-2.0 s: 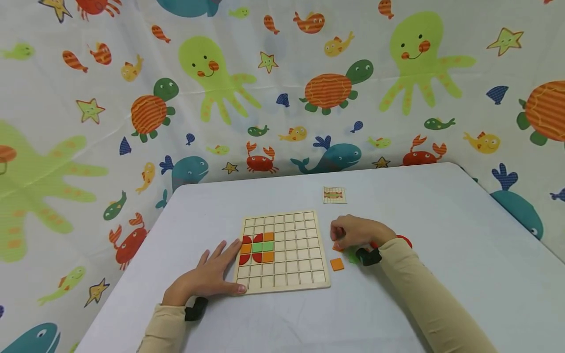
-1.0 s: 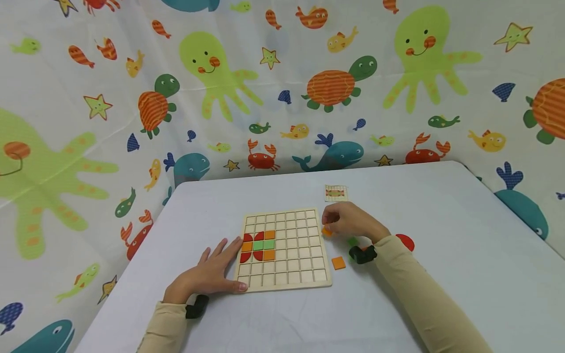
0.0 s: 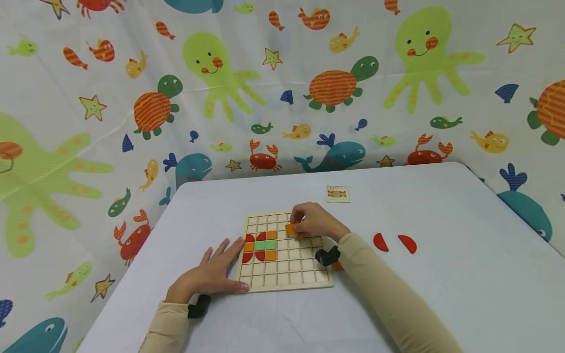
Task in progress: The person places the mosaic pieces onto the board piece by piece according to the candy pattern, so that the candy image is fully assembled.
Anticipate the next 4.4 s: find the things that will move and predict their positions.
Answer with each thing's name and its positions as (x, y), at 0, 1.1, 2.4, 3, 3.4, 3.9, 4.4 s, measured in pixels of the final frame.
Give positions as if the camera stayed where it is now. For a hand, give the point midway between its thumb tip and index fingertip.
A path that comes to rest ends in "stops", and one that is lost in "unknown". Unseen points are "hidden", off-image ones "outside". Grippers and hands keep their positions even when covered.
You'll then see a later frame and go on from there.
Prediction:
green square tile: (355, 243) (355, 243) (355, 243) (355, 243) (355, 243) (355, 243) (350, 229)
right hand: (288, 229) (279, 233) (292, 231) (323, 232) (342, 240) (348, 242) (344, 233)

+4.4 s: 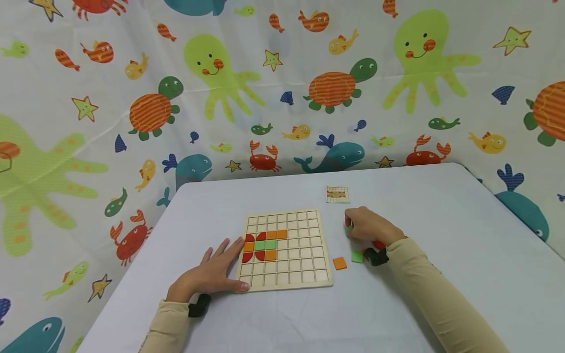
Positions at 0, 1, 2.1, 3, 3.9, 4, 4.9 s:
green square tile: (350, 228) (318, 223) (282, 239) (280, 243) stops
right hand: (343, 233) (315, 223) (279, 237) (278, 243) (289, 238) (292, 238) (330, 265)

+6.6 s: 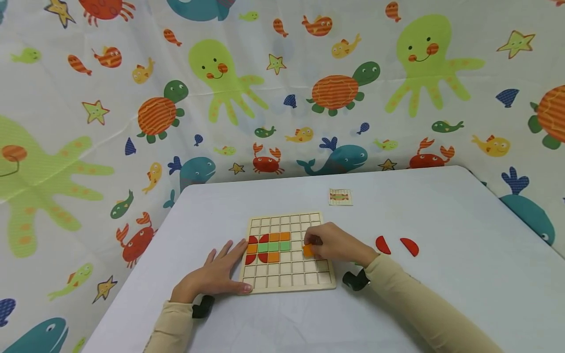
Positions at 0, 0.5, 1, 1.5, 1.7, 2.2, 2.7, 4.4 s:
orange square tile: (308, 251) (297, 250) (287, 253) stops
right hand: (304, 250) (293, 249) (282, 252) (282, 255) (282, 255) (281, 255) (282, 255) (369, 237)

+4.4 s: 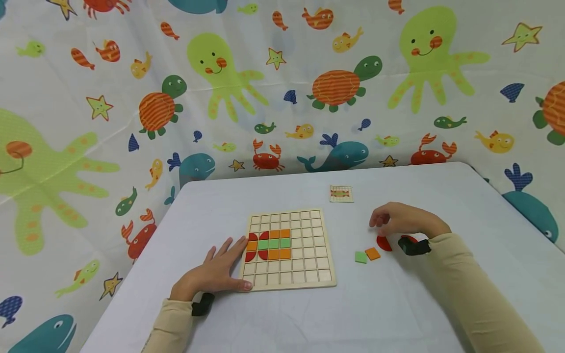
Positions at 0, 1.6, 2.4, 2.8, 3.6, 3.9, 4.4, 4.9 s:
red quarter-circle tile: (408, 238) (407, 237) (400, 223) (386, 219) (333, 216) (318, 220) (300, 226) (295, 231)
right hand: (370, 234) (400, 236) (396, 229) (382, 219) (326, 215) (313, 219) (294, 225) (290, 229)

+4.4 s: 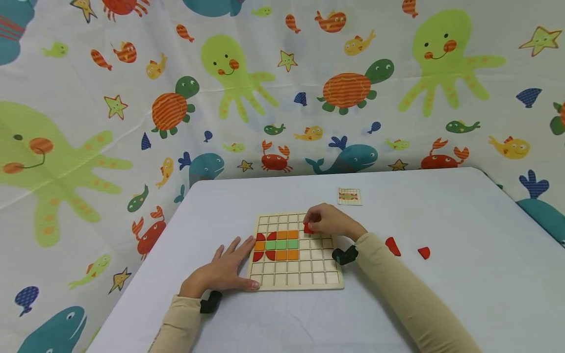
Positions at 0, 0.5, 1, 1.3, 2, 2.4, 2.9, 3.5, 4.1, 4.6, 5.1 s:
green square tile: (369, 260) (369, 260) (369, 260) (369, 260) (369, 260) (369, 260) (369, 260) (368, 258) (361, 254) (350, 241) (330, 238)
right hand: (303, 227) (298, 230) (298, 232) (299, 234) (306, 232) (313, 231) (335, 239) (357, 260) (354, 258) (342, 242) (326, 237)

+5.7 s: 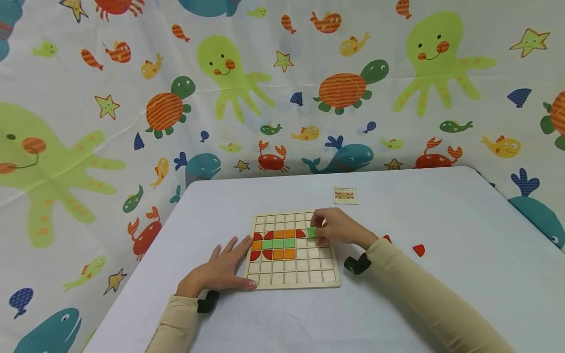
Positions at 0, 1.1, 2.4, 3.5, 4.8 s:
green square tile: (313, 232) (300, 242) stops
right hand: (309, 232) (298, 240) (306, 239) (367, 231) (412, 247)

